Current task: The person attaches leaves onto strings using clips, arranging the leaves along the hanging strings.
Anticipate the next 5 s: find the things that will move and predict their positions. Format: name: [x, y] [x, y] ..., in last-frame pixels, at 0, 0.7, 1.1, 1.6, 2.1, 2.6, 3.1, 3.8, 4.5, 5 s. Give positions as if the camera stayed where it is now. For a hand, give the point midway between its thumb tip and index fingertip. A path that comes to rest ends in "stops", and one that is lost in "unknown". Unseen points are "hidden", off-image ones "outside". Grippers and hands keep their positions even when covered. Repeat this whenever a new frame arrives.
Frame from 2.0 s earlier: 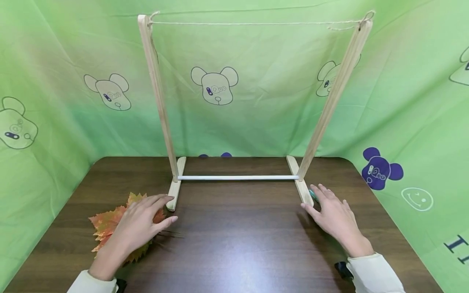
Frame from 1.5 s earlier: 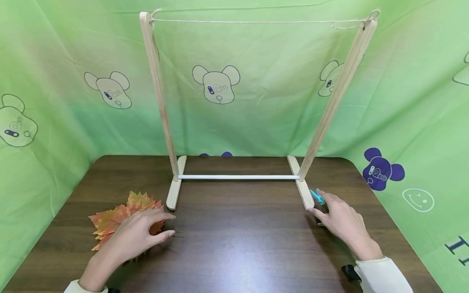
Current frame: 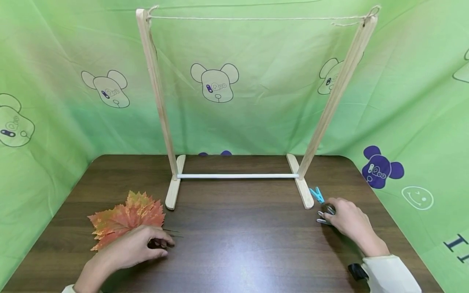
orange maple leaf: [119, 226] [119, 226] [120, 226] [120, 226] [120, 225] [120, 226] [114, 221] [117, 207] [131, 202] [148, 210]
gray clothespin: [323, 214] [323, 214] [324, 213] [323, 210] [323, 212] [323, 213] [329, 202] [326, 195] [317, 189] [304, 178]
left hand: [185, 251] [182, 249] [181, 250] [182, 248] [182, 249] [182, 248] [179, 238] [177, 220] [184, 199] [193, 186]
right hand: [337, 209] [337, 213] [337, 211] [337, 210] [339, 213] [338, 213] [336, 201] [334, 196] [322, 188] [312, 178]

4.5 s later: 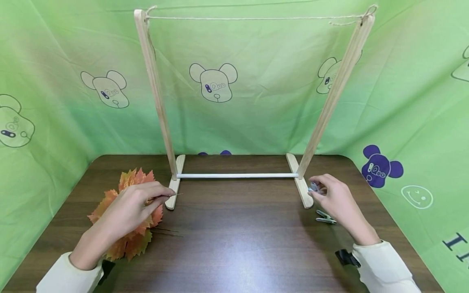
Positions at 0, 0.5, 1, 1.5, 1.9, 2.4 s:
orange maple leaf: [130, 202] [147, 210] [161, 211] [169, 205] [175, 200] [186, 187]
gray clothespin: [316, 188] [303, 177] [297, 174] [291, 167] [286, 162] [270, 148]
left hand: [183, 199] [192, 186] [203, 179] [206, 168] [210, 162] [210, 147]
right hand: [322, 187] [312, 177] [305, 172] [300, 164] [295, 158] [279, 145]

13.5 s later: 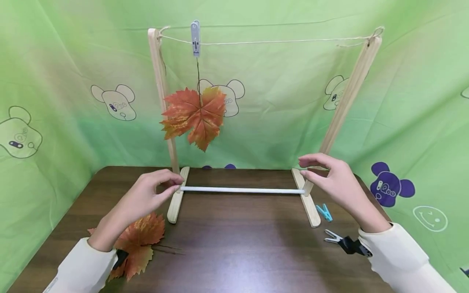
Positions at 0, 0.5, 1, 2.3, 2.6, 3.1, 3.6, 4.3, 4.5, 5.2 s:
orange maple leaf: [138, 238] [138, 238] [138, 238] [138, 238] [138, 238] [138, 223] [139, 221] [136, 216] [138, 215] [139, 220]
gray clothespin: [334, 238] [334, 238] [334, 238] [334, 238] [334, 238] [336, 238] [332, 234] [331, 233] [331, 232] [328, 218]
left hand: [194, 186] [192, 219] [188, 239] [184, 252] [184, 255] [182, 257] [183, 256] [185, 251] [185, 250] [186, 242]
right hand: [312, 166] [329, 184] [335, 200] [337, 227] [337, 227] [337, 228] [338, 236] [339, 234] [339, 233] [339, 221]

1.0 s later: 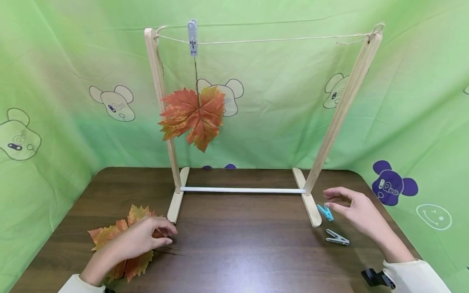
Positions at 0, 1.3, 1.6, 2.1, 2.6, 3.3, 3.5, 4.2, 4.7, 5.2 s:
orange maple leaf: [128, 231] [128, 231] [128, 231] [132, 226] [134, 224] [130, 220] [132, 218] [132, 224] [133, 221] [139, 215]
gray clothespin: [338, 238] [338, 238] [338, 238] [338, 238] [333, 234] [332, 233] [332, 232] [329, 218] [328, 212] [328, 209]
left hand: [188, 240] [184, 253] [184, 256] [183, 258] [183, 256] [185, 252] [185, 251] [186, 243] [186, 237] [188, 230]
right hand: [336, 200] [338, 227] [338, 227] [338, 228] [340, 236] [341, 234] [341, 233] [341, 221] [339, 214] [338, 212]

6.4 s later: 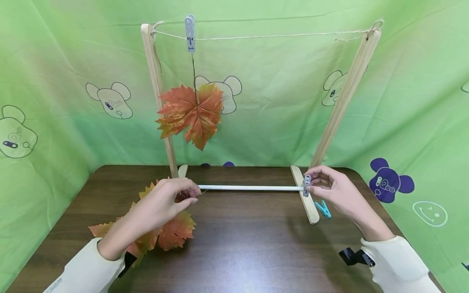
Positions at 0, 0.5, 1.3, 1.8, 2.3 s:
orange maple leaf: [166, 224] [186, 217] [216, 186] [223, 175] [228, 161]
gray clothespin: [307, 185] [299, 172] [283, 145] [278, 132] [270, 114]
left hand: [211, 199] [225, 181] [242, 146] [244, 134] [245, 114]
right hand: [318, 183] [310, 169] [295, 140] [289, 126] [281, 109]

